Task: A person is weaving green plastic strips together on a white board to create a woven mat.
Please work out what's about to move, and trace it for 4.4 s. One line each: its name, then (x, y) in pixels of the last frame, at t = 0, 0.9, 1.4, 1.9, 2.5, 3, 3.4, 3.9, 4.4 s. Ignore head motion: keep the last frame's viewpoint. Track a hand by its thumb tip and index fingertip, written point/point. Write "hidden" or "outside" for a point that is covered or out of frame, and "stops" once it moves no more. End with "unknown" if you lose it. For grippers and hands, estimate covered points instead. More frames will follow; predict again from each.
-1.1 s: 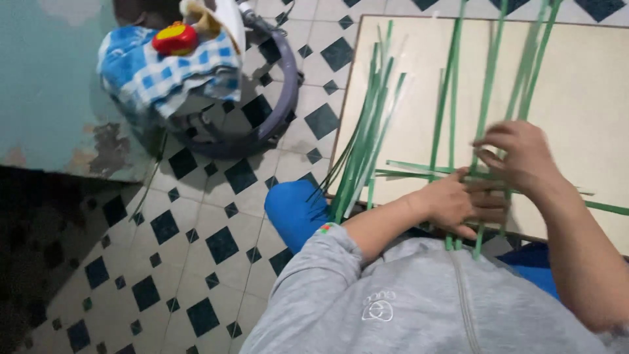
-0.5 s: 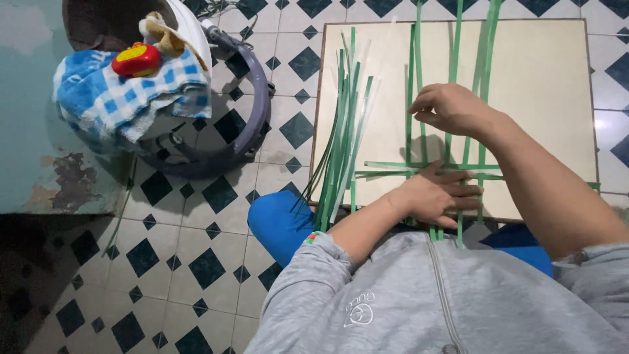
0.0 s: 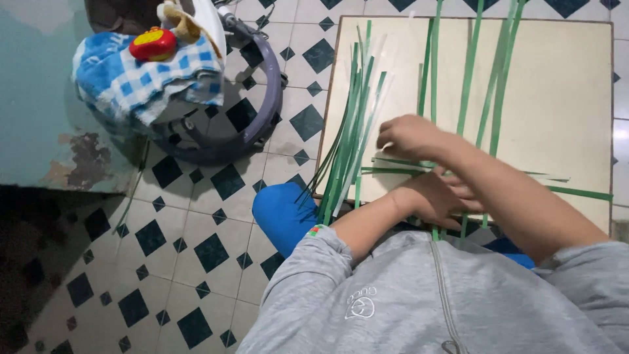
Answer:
translucent white plastic strip: (363, 141) (366, 138) (364, 138) (489, 150) outside outside outside (611, 173) (589, 178)
left hand: (465, 232)/(489, 209) (461, 231)/(445, 220) (462, 230)/(449, 208) (460, 230)/(488, 209) stops
right hand: (384, 151)/(379, 148) (339, 182)/(347, 186) (333, 155)/(333, 153) outside (535, 156)/(527, 159) (523, 155)/(519, 155) (509, 167)/(501, 164) (506, 168)/(500, 167) (491, 162)/(490, 159)

